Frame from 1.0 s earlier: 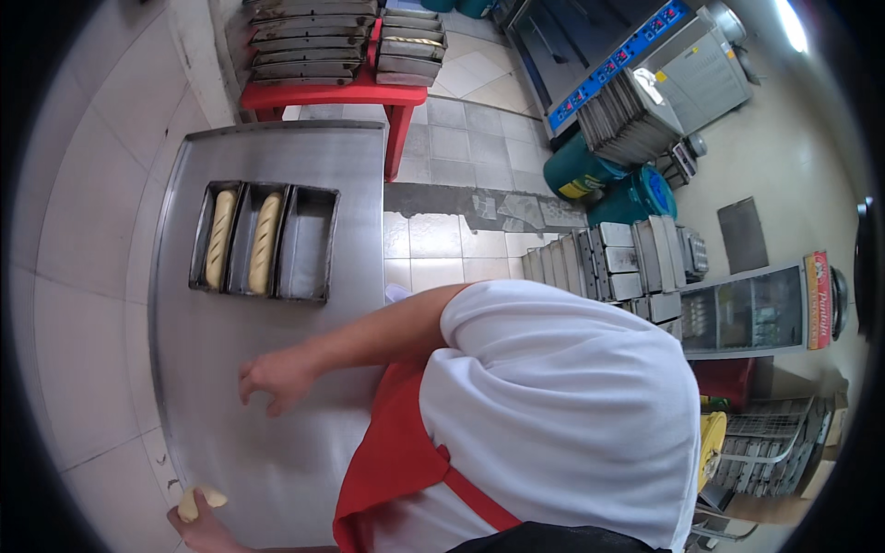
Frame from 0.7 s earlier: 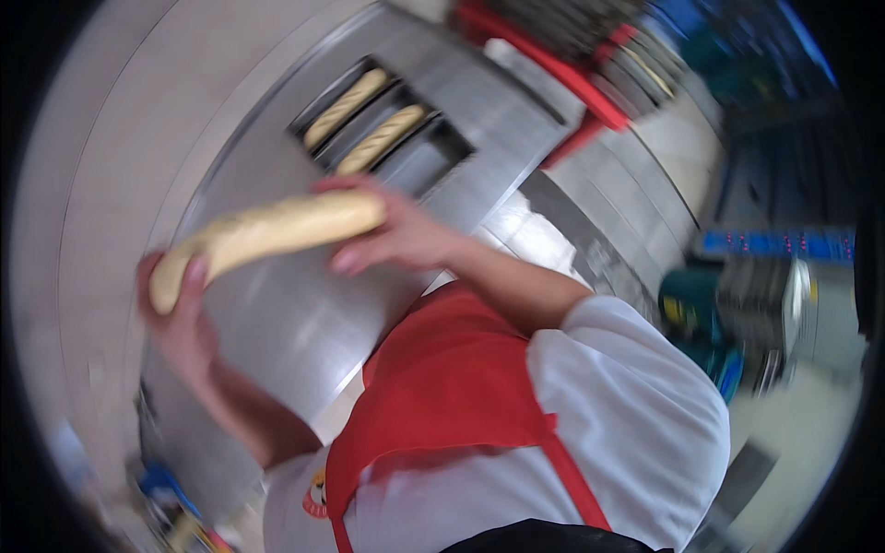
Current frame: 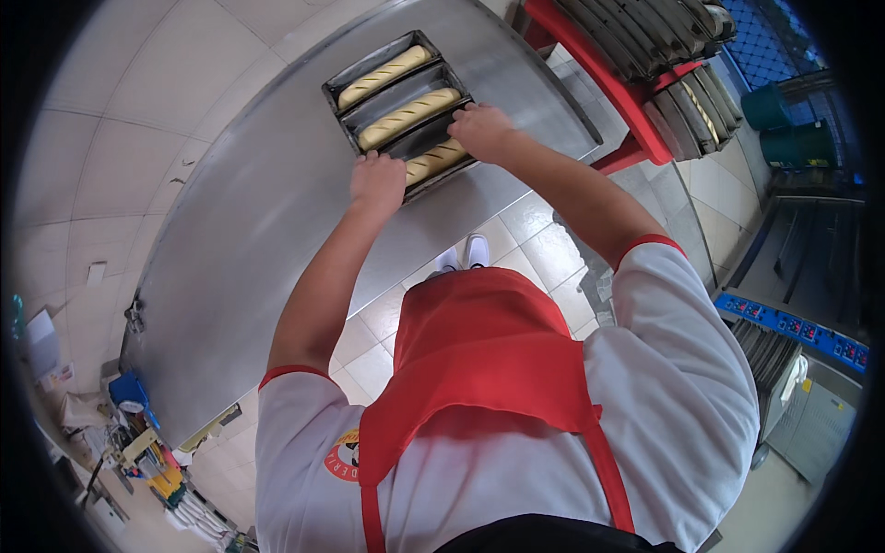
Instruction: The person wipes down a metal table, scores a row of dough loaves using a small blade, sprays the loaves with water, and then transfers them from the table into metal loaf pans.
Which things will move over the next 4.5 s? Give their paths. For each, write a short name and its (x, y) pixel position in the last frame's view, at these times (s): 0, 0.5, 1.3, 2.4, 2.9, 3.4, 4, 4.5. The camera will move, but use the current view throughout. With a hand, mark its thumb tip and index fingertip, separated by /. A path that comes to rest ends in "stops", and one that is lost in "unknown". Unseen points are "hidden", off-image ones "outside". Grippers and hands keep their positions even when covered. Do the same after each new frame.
stained white cloth: (795, 376) (795, 376) (795, 376) (794, 410) (722, 458) (710, 449) stops
left hand: (392, 185)/(392, 171) (393, 183)/(395, 173) (671, 301)/(685, 284) (761, 309)/(762, 305) (756, 347)/(757, 337) (773, 412)/(778, 411) stops
right hand: (467, 138)/(463, 135) (454, 155)/(449, 151) (702, 368)/(701, 367) (797, 423)/(796, 427) (721, 469)/(716, 474) (760, 422)/(760, 418) (770, 415)/(769, 411) (769, 411)/(767, 410)

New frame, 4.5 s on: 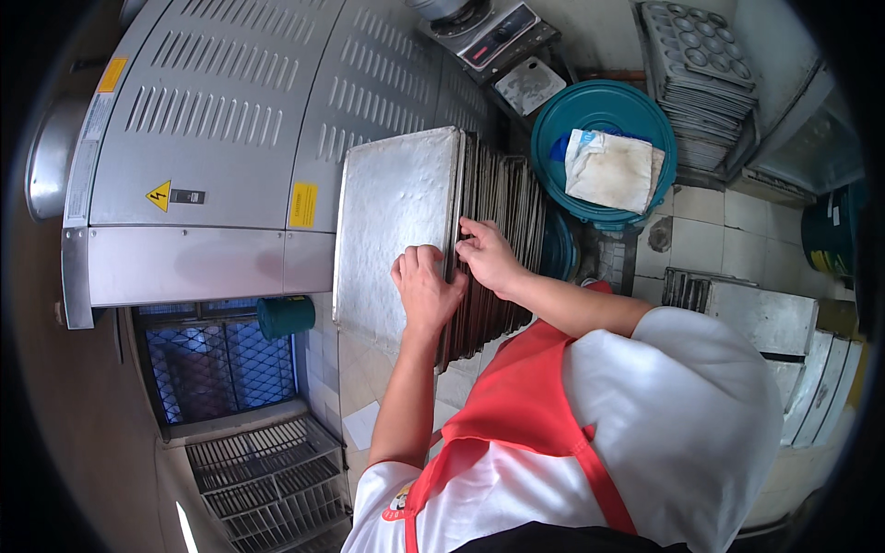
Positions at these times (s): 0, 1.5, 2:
bunch of silver baking sheets: (398, 228) (373, 226) (374, 227)
left hand: (454, 269)/(438, 255) (391, 286)/(350, 246) (397, 288)/(354, 244)
right hand: (456, 243)/(459, 220) (402, 258)/(394, 213) (439, 236)/(441, 219)

